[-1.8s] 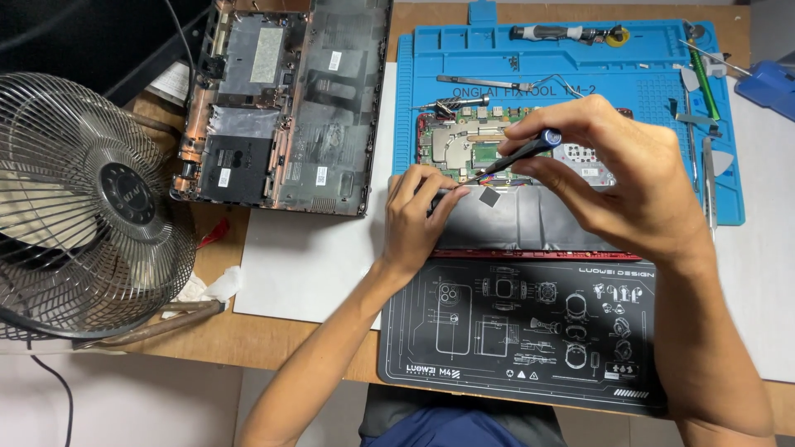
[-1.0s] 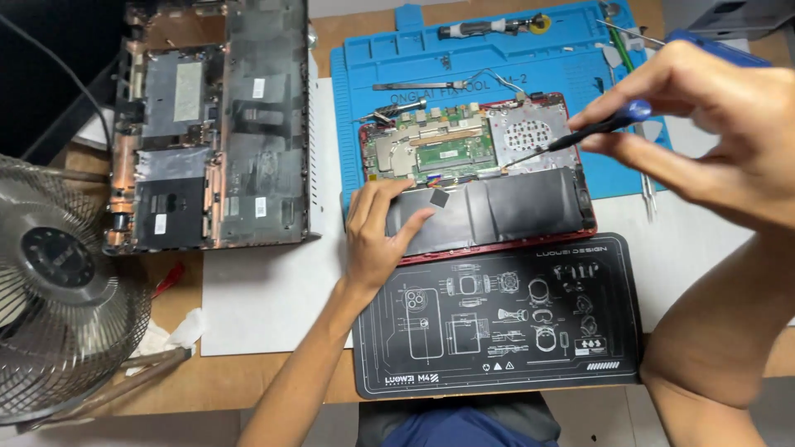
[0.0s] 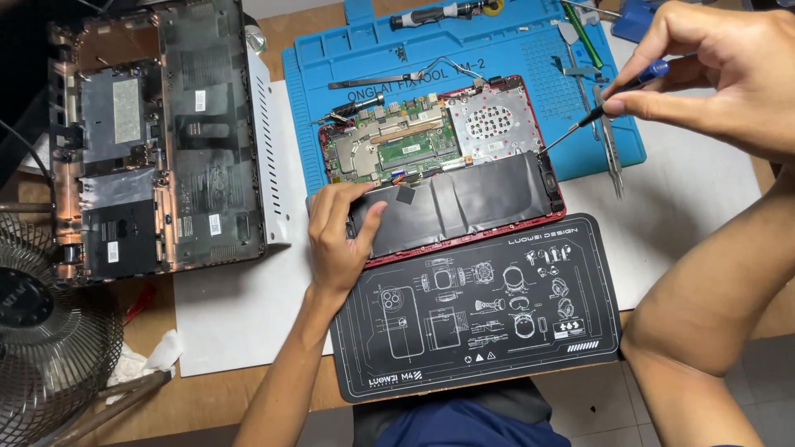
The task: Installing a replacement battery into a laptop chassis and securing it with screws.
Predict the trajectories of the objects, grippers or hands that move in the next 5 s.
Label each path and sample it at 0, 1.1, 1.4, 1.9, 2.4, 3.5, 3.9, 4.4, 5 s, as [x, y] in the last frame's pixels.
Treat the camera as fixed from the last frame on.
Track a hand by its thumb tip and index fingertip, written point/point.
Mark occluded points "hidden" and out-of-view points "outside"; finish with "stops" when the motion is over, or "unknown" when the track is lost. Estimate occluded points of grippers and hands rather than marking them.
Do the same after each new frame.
right hand: [609, 109]/[624, 88] [596, 99]/[609, 79] [616, 100]/[610, 94] [615, 104]/[599, 84] [607, 99]/[599, 73] [619, 102]/[613, 77] [611, 111]/[612, 67] [595, 107]/[612, 67] [589, 115]/[600, 65]

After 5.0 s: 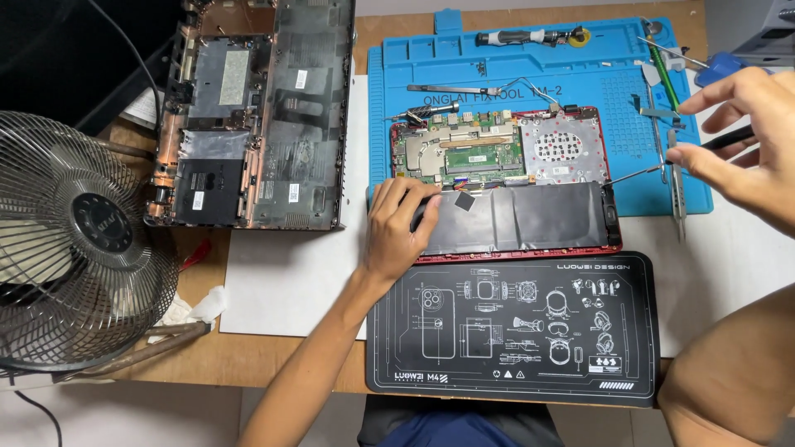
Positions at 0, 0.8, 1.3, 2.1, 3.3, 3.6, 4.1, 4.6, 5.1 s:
blue-capped black screwdriver: [683, 156] [681, 152] [629, 98] [587, 108] [594, 106] [611, 100] [680, 172] [682, 293] [592, 377]
red laptop chassis with battery: [502, 184] [502, 184] [502, 184] [508, 189] [510, 183] [510, 197] [534, 229] [543, 240] [537, 239]
left hand: [436, 197]/[437, 194] [437, 197]/[439, 195] [462, 254]/[478, 252] [516, 311]/[513, 265] [496, 247]/[479, 263] [491, 253]/[482, 293] [471, 255]/[446, 282] [481, 201]/[461, 202] [547, 158]/[516, 145]
right hand: [672, 156]/[692, 109] [689, 141]/[698, 120] [615, 88]/[645, 114] [576, 115]/[579, 117] [577, 114]/[581, 115] [588, 109]/[573, 103] [629, 183]/[609, 179] [636, 284]/[630, 294] [555, 344]/[523, 339]

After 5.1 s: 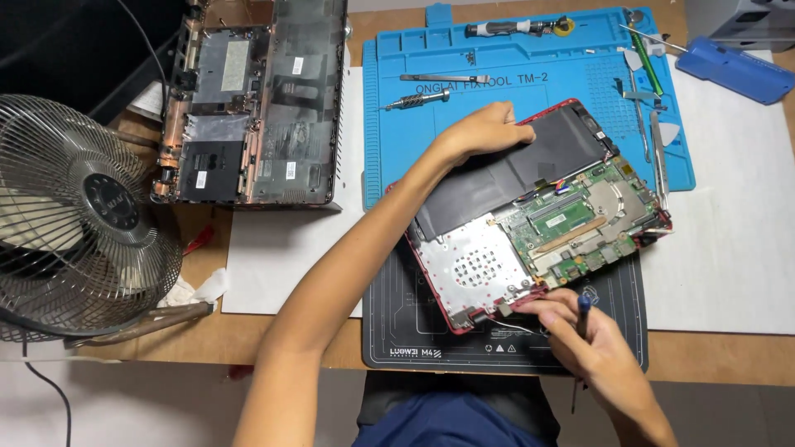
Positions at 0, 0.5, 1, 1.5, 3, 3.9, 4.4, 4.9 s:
blue-capped black screwdriver: [580, 341] [532, 299] [502, 280] [500, 272] [645, 240] [647, 231] [653, 238] [651, 239]
red laptop chassis with battery: [527, 214] [509, 176] [498, 162] stops
silver and black pen-shaped tool: [416, 99] [416, 99] [408, 94] [418, 82] stops
left hand: [535, 137]/[504, 125] [541, 113]/[526, 89] [545, 105]/[540, 73] [539, 111]/[537, 86] [558, 241]/[572, 225] [554, 246]/[579, 206] [556, 238]/[578, 205] [558, 235]/[575, 206]
right hand: [545, 311]/[514, 310] [500, 272]/[478, 262] [473, 251]/[456, 238] [474, 238]/[458, 230] [592, 219]/[598, 212] [603, 211]/[604, 213] [597, 221]/[601, 208] [603, 217]/[599, 204]

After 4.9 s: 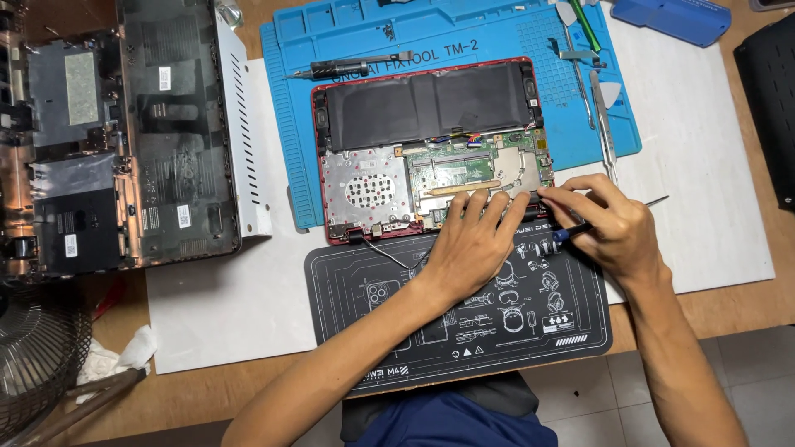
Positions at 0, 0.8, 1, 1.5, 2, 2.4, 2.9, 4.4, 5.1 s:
blue-capped black screwdriver: [601, 220] [594, 228] [592, 228] [588, 233] [615, 217] [623, 193] [676, 167] [656, 189] [656, 189]
left hand: [507, 225]/[521, 194] [499, 217]/[521, 196] [499, 218]/[522, 195] [498, 218]/[519, 195] [498, 220]/[520, 195] [500, 274]/[512, 242] [370, 247]/[380, 228] [343, 249]/[366, 244] [343, 248]/[369, 240]
right hand: [551, 201]/[545, 189] [573, 217]/[544, 196] [564, 216]/[543, 195] [535, 216]/[537, 197] [557, 199]/[574, 182] [602, 178]/[608, 149] [671, 152]/[683, 140] [395, 245]/[393, 244] [396, 241]/[389, 240]

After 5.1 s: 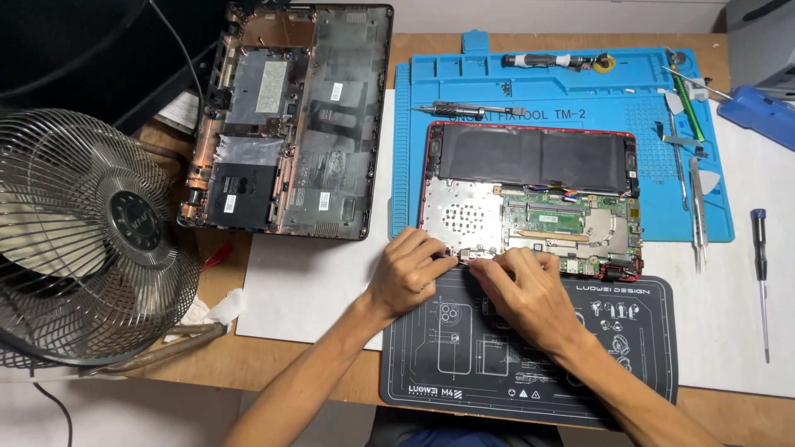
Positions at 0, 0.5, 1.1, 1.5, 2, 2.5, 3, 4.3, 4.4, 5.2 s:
right hand: [484, 269]/[479, 266] [491, 265]/[489, 262] [492, 260]/[491, 259] [493, 262]/[493, 260] [494, 260]/[494, 258] [493, 266]/[493, 265] [494, 263]/[494, 263] [493, 262]/[493, 260] [493, 263]/[493, 260] [504, 260]/[504, 259]

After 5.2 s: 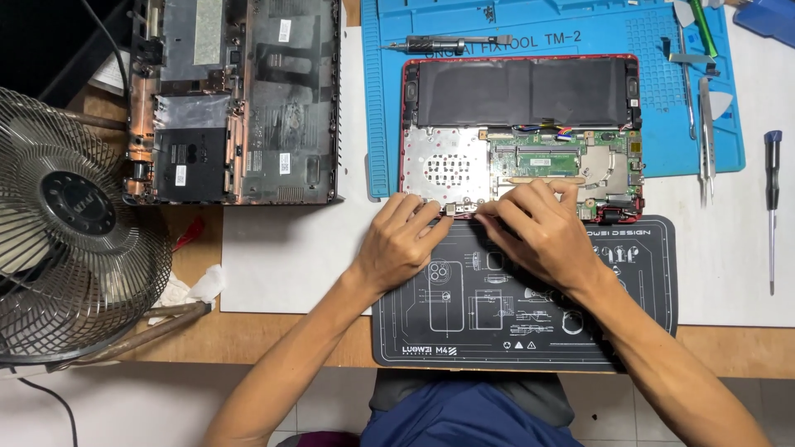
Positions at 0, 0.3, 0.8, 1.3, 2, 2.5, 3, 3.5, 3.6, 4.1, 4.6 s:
left hand: [424, 221]/[450, 220] [425, 219]/[447, 221] [424, 221]/[448, 222] [426, 222]/[454, 217] [432, 222]/[467, 214] [435, 221]/[472, 215] [437, 222]/[476, 216] [436, 223]/[476, 215] [434, 221]/[474, 216] [440, 214]/[459, 208] [484, 257]/[487, 249]
right hand: [490, 212]/[489, 211] [489, 213]/[487, 212] [483, 212]/[485, 213] [481, 214]/[485, 217] [489, 216]/[495, 216] [498, 218]/[501, 218] [504, 215]/[499, 216] [499, 216]/[497, 224] [499, 218]/[493, 224] [488, 212]/[492, 214] [490, 211]/[480, 193]

